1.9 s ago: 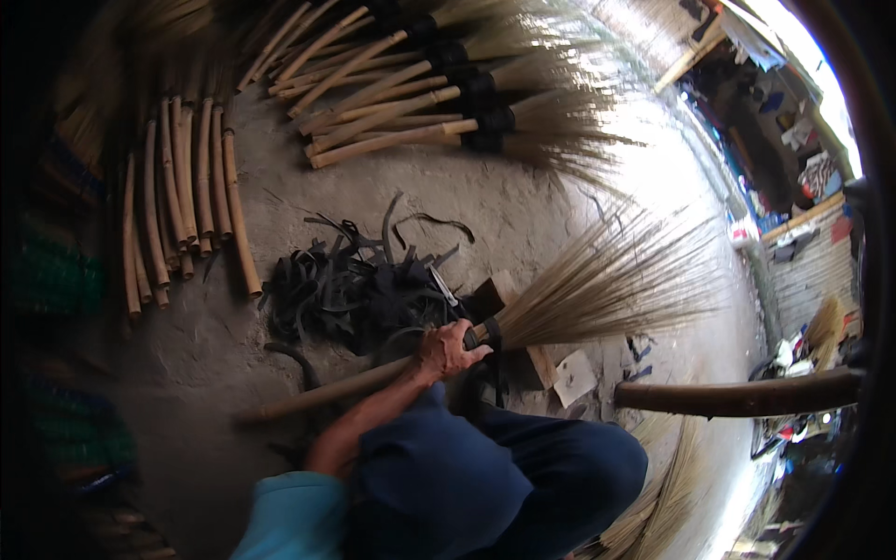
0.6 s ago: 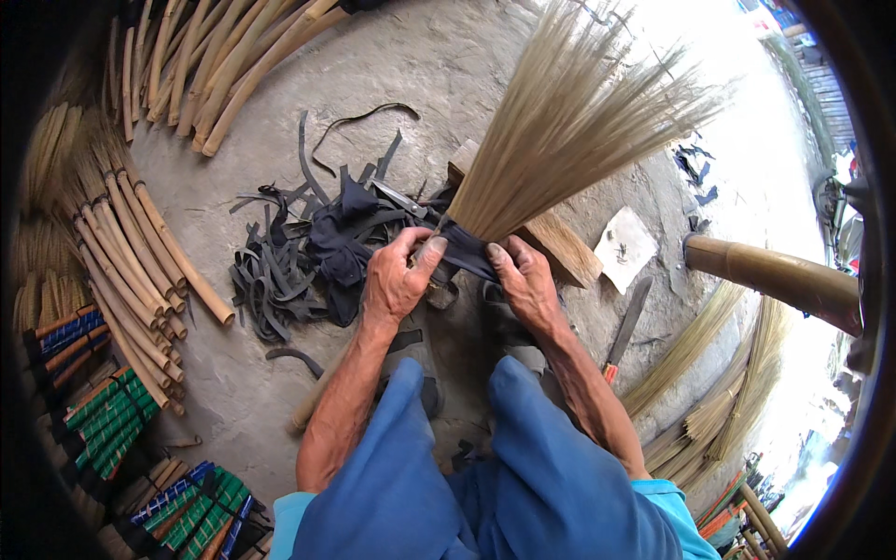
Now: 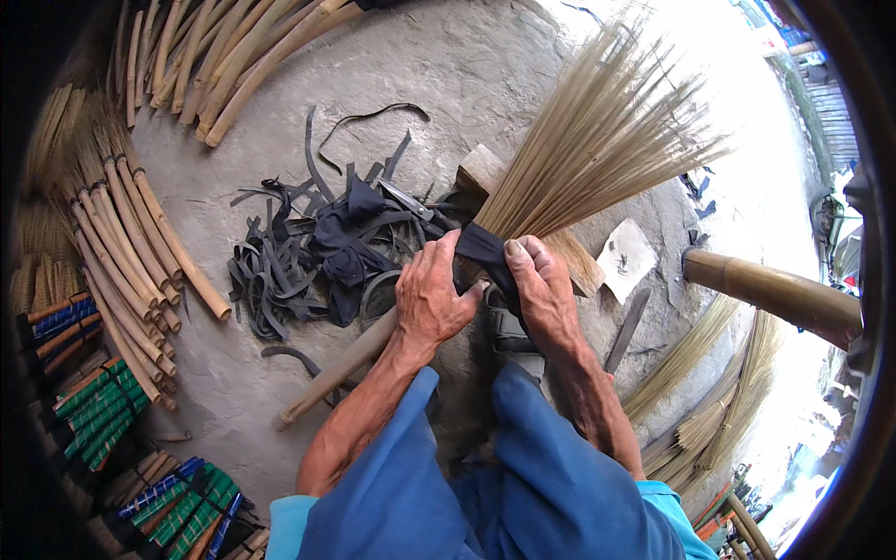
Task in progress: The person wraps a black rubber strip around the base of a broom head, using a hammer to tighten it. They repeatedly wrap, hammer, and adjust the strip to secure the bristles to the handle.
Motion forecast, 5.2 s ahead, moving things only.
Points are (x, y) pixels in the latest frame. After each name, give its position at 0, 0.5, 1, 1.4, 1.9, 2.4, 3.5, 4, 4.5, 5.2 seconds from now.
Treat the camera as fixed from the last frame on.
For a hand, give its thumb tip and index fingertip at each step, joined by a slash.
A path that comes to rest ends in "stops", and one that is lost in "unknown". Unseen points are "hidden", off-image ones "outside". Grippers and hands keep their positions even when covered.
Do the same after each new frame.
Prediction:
straw broom with bamboo handle: (504, 217) (512, 222) (517, 220) (514, 222) (511, 218) (510, 213) (499, 236) (499, 230) (501, 229) (508, 246)
wide black wrapping strip: (484, 249) (493, 254) (497, 252) (491, 250) (490, 258) (490, 255) (492, 278) (480, 271) (471, 268) (486, 284)
left hand: (480, 283)/(452, 229) (491, 286)/(458, 235) (501, 275)/(461, 224) (461, 261)/(459, 248) (458, 272)/(454, 263) (453, 267)/(446, 258) (453, 284)/(451, 272) (436, 282)/(431, 272) (469, 299)/(451, 241) (479, 297)/(452, 249)
right hand: (509, 244)/(510, 268) (517, 257)/(515, 278) (519, 261)/(518, 275) (521, 263)/(530, 267) (520, 257)/(510, 272) (527, 242)/(517, 256) (531, 280)/(526, 289) (515, 272)/(520, 284) (490, 269)/(502, 285) (510, 288)/(522, 308)

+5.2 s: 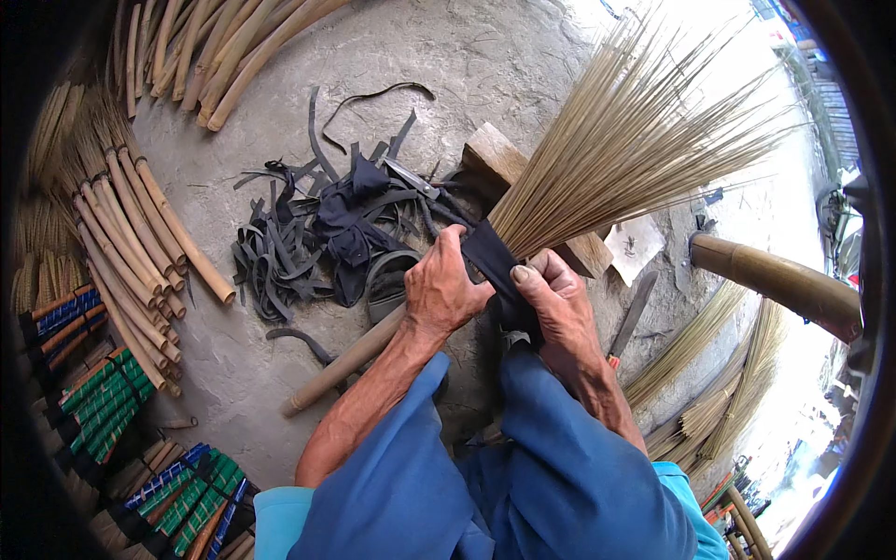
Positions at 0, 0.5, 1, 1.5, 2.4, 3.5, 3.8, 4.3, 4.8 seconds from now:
left hand: (486, 277)/(458, 227) (454, 278)/(453, 267) (455, 283)/(454, 276) (443, 289)/(442, 284) (460, 290)/(460, 268) (479, 280)/(450, 224) (478, 276)/(447, 225) (468, 267)/(445, 224) (472, 266)/(465, 229)
right hand: (517, 266)/(529, 287) (506, 284)/(510, 278) (523, 282)/(531, 286) (508, 277)/(515, 276) (515, 276)/(522, 293) (499, 253)/(499, 274) (522, 255)/(510, 264) (501, 278)/(507, 308) (518, 269)/(521, 302)

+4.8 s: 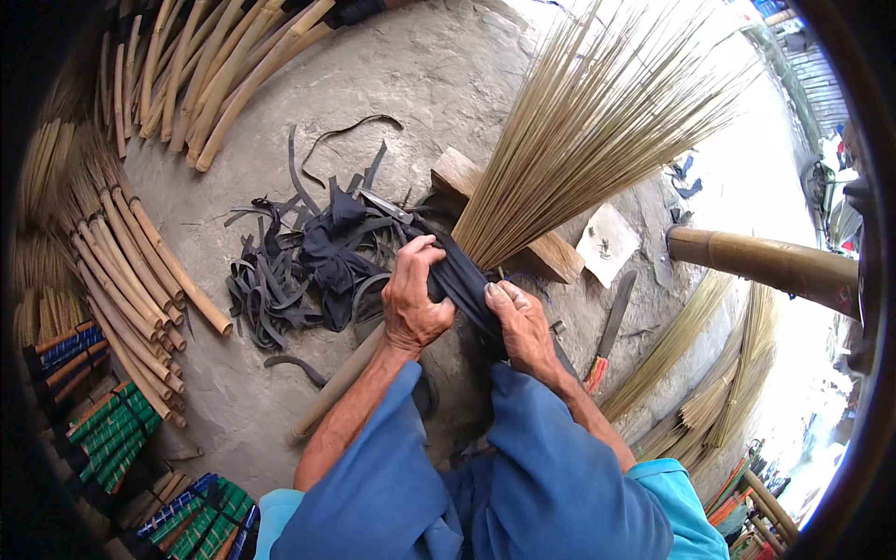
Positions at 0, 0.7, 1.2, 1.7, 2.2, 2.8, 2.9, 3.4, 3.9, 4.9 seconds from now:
straw broom with bamboo handle: (480, 235) (487, 244) (464, 223) (479, 228) (480, 225) (491, 213) (489, 212) (485, 202) (481, 201) (471, 191)
wide black wrapping strip: (461, 280) (472, 289) (442, 263) (448, 267) (465, 274) (465, 249) (468, 253) (469, 244) (470, 253) (457, 236)
left hand: (446, 283)/(436, 249) (432, 299)/(430, 294) (410, 271)/(408, 248) (459, 291)/(436, 239) (465, 283)/(427, 247) (453, 247)/(447, 232) (453, 226)/(451, 219) (451, 205)/(446, 219) (437, 200)/(426, 210) (434, 193)/(424, 203)
right hand: (489, 282)/(496, 313) (511, 293)/(526, 310) (468, 262)/(476, 268) (455, 260)/(475, 269) (481, 255)/(472, 263) (477, 245)/(495, 259) (474, 245)/(493, 257) (467, 239)/(483, 252) (476, 233)/(471, 242) (462, 227)/(462, 244)

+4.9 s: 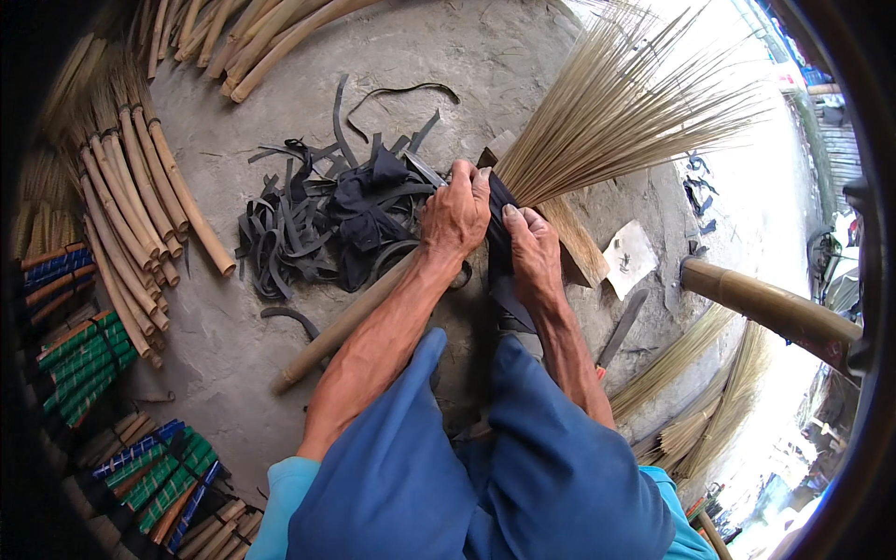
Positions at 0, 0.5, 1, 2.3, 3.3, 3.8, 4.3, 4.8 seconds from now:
straw broom with bamboo handle: (521, 176) (520, 178) (520, 180) (512, 187) (536, 189) stops
wide black wrapping strip: (498, 217) (499, 218) (499, 218) (485, 233) (507, 233) (506, 231) (507, 230) (514, 228)
left hand: (486, 171)/(470, 179) (487, 172)/(472, 174) (487, 174)/(473, 176) (496, 213)/(468, 179) (521, 221)/(489, 183) (521, 219)/(497, 180) (520, 219)/(502, 181) (524, 223)/(511, 179)
right hand: (506, 209)/(501, 227) (507, 213)/(503, 237) (510, 215)/(504, 236) (620, 277)/(620, 278) (621, 273)/(624, 270) (631, 265)/(632, 266) (627, 269)/(628, 268) (568, 233)/(583, 223)

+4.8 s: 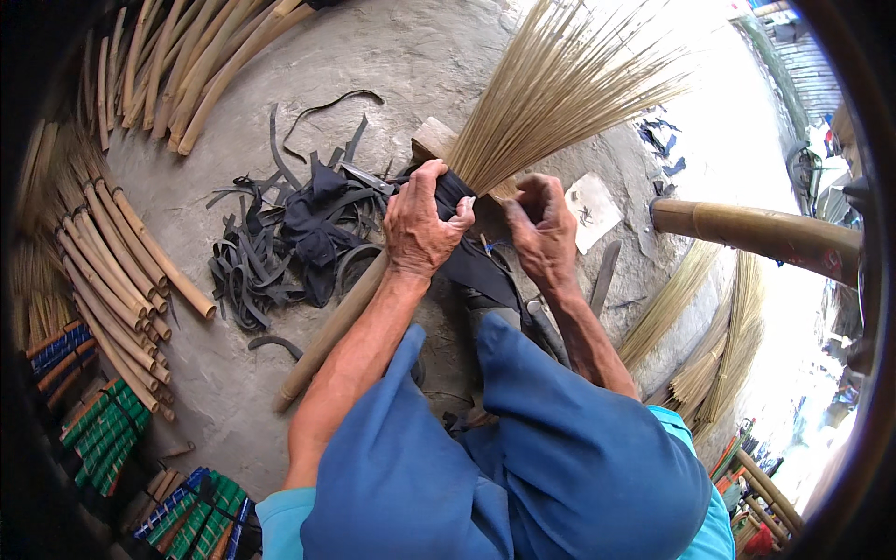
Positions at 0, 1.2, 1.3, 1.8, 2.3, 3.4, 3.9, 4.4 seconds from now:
wide black wrapping strip: (455, 210) (450, 206) (450, 206) (454, 201) (452, 202) (480, 203) (476, 212) (478, 202)
dark-handled hammer: (547, 330) (547, 330) (547, 330) (545, 318) (559, 322) (533, 239) (521, 247) (533, 249)
small nail: (517, 195) (464, 194) (465, 194) (471, 194) (471, 192) hidden hidden hidden
left hand: (465, 202)/(440, 163) (462, 200)/(459, 183) (461, 199)/(458, 182) (466, 195)/(459, 185) (466, 195)/(458, 185) (467, 196)/(460, 184) (465, 195)/(460, 184) (469, 199)/(442, 165)
right hand: (511, 202)/(524, 188) (466, 198)/(470, 181) (463, 196)/(466, 179) (541, 325)/(554, 305) (570, 354)/(578, 338) (522, 261)/(531, 251) stops

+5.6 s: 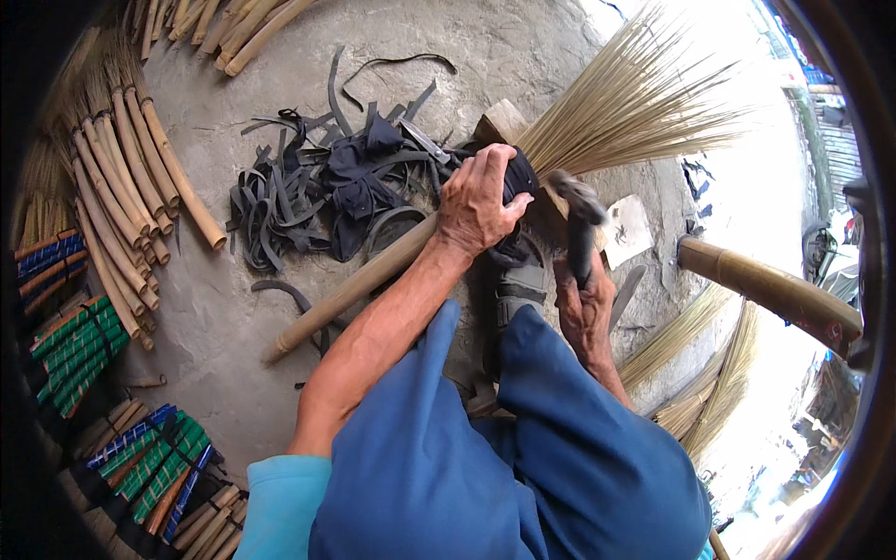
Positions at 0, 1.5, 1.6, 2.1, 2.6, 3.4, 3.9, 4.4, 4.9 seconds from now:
straw broom with bamboo handle: (540, 154) (543, 176) (542, 177) (547, 178) (549, 175) (548, 158) (546, 157) (542, 157) (540, 179)
wide black wrapping strip: (517, 182) (512, 197) (509, 199) (515, 215) (508, 209) (509, 205) (508, 208) (504, 204) (503, 218)
left hand: (523, 197)/(511, 150) (501, 235)/(483, 173) (495, 235)/(485, 172) (492, 220)/(493, 165) (460, 195)/(457, 188) (486, 221)/(473, 175) (463, 227)/(465, 218) (468, 224)/(458, 195) (473, 247)/(463, 219)
right hand: (558, 265)/(567, 263) (539, 234)/(554, 219) (521, 222)/(522, 226) (520, 238)/(499, 241) (526, 232)/(518, 241) (527, 225)/(513, 233) (534, 233)/(529, 236) (531, 210)/(519, 221) (514, 216)/(517, 241)

